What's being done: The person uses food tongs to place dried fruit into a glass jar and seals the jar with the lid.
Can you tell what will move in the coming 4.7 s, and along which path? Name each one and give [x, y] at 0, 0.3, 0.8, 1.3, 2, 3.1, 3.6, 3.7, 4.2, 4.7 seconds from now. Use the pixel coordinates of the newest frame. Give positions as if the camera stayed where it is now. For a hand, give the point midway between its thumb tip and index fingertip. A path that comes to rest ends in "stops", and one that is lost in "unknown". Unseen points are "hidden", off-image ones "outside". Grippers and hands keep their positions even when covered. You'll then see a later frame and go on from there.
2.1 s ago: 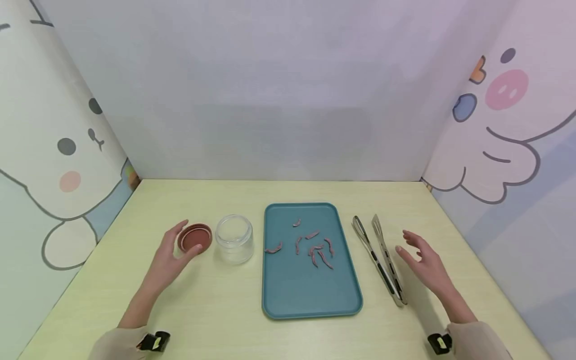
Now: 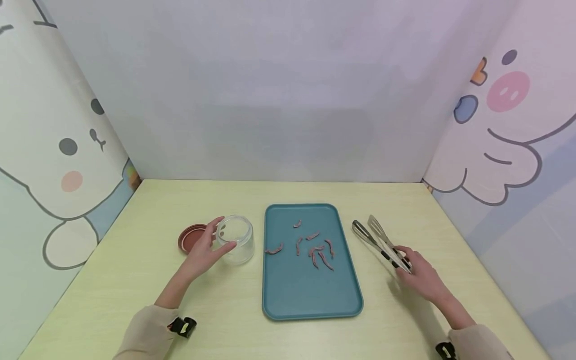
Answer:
metal food tongs: [384, 247] [390, 247] [392, 233] [379, 235] [369, 254] [366, 262] [367, 263] [367, 263] [367, 256] [367, 243]
pink dried fruit strip: [330, 247] [330, 247] [330, 247] [330, 247] [330, 247] [329, 246] [328, 246] [328, 246] [328, 240] [328, 224]
right hand: [400, 261] [404, 260] [407, 248] [394, 248] [385, 266] [383, 276] [384, 277] [384, 277] [384, 271] [384, 258]

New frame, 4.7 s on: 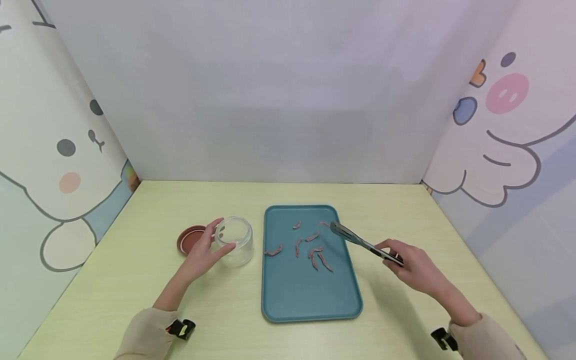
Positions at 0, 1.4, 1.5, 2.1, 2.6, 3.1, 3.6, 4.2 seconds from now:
metal food tongs: [366, 244] [328, 231] [324, 230] [301, 232] [284, 236] [280, 238] [298, 232] [328, 226]
pink dried fruit strip: [328, 225] [284, 215] [282, 215] [256, 219] [238, 226] hidden hidden hidden
right hand: [384, 260] [346, 246] [343, 245] [319, 246] [302, 249] [297, 250] [313, 244] [343, 239]

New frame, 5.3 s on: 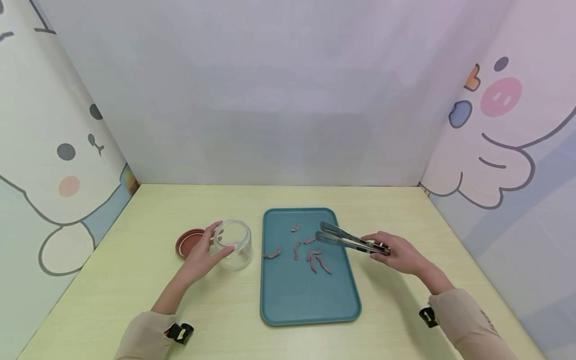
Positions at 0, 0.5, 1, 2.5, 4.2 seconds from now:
metal food tongs: [353, 241] [350, 241] [347, 241] [349, 246] [351, 224]
pink dried fruit strip: [310, 241] [310, 241] [310, 241] [312, 238] [312, 214]
right hand: [370, 251] [366, 250] [364, 250] [366, 256] [368, 233]

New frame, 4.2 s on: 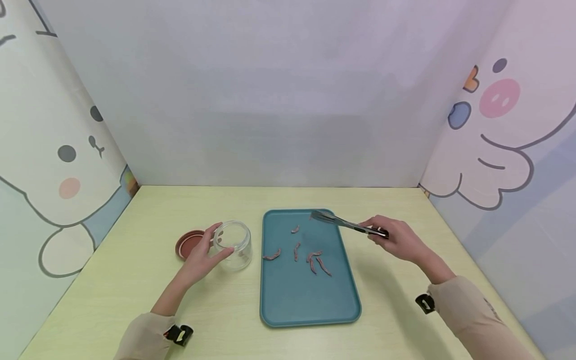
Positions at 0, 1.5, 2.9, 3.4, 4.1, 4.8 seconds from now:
metal food tongs: [350, 225] [289, 229] [306, 218] [337, 219] [330, 232] [320, 235]
pink dried fruit strip: [311, 215] [245, 225] hidden hidden hidden hidden
right hand: [368, 234] [309, 238] [322, 231] [352, 230] [344, 241] [335, 242]

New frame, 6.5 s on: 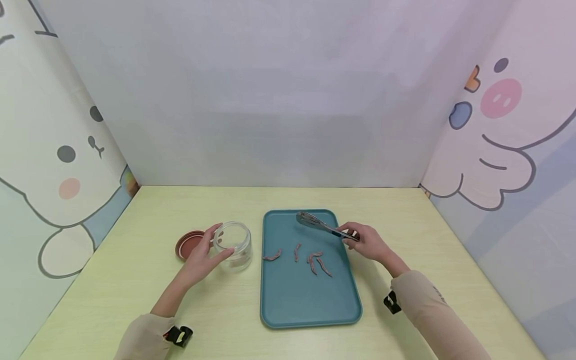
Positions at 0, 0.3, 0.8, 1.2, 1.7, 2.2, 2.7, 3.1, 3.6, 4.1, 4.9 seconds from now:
metal food tongs: [328, 227] [331, 225] [327, 225] [321, 226] [307, 230] [293, 230] [276, 232] [270, 233] [268, 235] [285, 227] [317, 236]
short pink dried fruit piece: [302, 217] [304, 213] [297, 212] [288, 214] [273, 220] [258, 221] [240, 225] [234, 226] [235, 234] hidden hidden
right hand: [341, 239] [346, 236] [343, 235] [337, 236] [325, 240] [312, 240] [295, 242] [288, 243] [285, 245] [301, 237] [334, 243]

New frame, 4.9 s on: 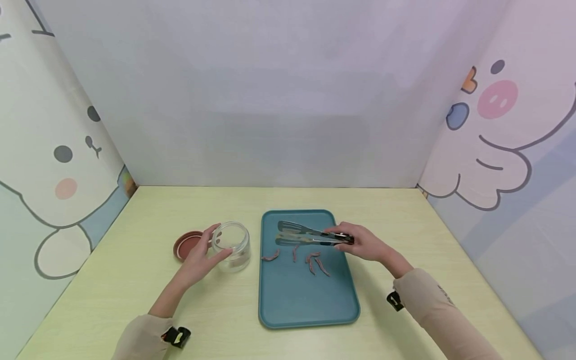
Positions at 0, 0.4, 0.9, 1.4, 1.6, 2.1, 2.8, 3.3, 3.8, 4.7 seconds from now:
metal food tongs: [315, 236] [313, 247] [309, 248] [309, 251] [309, 252] [311, 255] [311, 255] [318, 245] [324, 233] [321, 224]
curved pink dried fruit strip: [271, 258] [271, 258] [271, 258] [271, 258] [271, 258] [273, 259] [275, 254] [279, 241] [284, 225] [276, 214]
right hand: [332, 243] [329, 251] [324, 252] [323, 255] [324, 257] [328, 261] [330, 262] [335, 253] [341, 242] [340, 233]

